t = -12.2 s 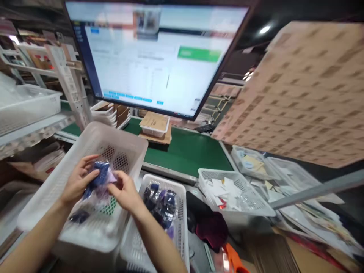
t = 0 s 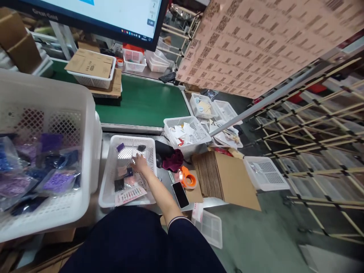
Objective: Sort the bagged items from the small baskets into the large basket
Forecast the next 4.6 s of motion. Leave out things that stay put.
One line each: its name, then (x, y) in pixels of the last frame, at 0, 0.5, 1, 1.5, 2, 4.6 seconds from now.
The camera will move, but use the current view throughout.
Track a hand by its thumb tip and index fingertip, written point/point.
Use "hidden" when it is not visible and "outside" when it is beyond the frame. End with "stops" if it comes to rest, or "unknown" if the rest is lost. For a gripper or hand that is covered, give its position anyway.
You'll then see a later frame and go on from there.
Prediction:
blue bead bag: hidden hidden (2, 158) (1, 157) outside hidden
pink printed paper slip: (130, 195) (130, 195) (129, 178) (117, 169) hidden hidden
right hand: (129, 167)/(131, 160) (126, 165)/(127, 154) (138, 172)/(135, 167) (10, 162)/(30, 160) (6, 199)/(9, 157) (56, 175)/(61, 173)

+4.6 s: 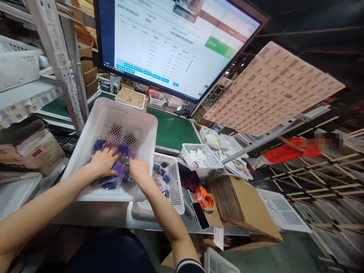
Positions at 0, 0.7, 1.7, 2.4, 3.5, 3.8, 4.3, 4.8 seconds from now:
purple bead bag: (118, 171) (118, 171) (113, 164) hidden hidden hidden hidden hidden
dark purple bead bag: hidden hidden hidden (125, 170) (125, 157) (125, 153) (140, 168) (156, 186)
navy bead bag: hidden hidden hidden hidden (111, 148) (107, 148) (110, 145) (170, 152)
left hand: (117, 170)/(120, 153) (111, 172)/(118, 153) (103, 172)/(112, 152) (103, 163)/(106, 158) (117, 150)/(113, 147) (116, 151)/(112, 145) (118, 147)/(113, 141) (110, 149)/(114, 140)
right hand: (133, 167)/(132, 167) (131, 173)/(130, 168) (117, 169)/(120, 144) (149, 164)/(153, 150) (135, 159)/(142, 147) (122, 152)/(123, 148) (132, 156)/(144, 141) (167, 156)/(176, 144)

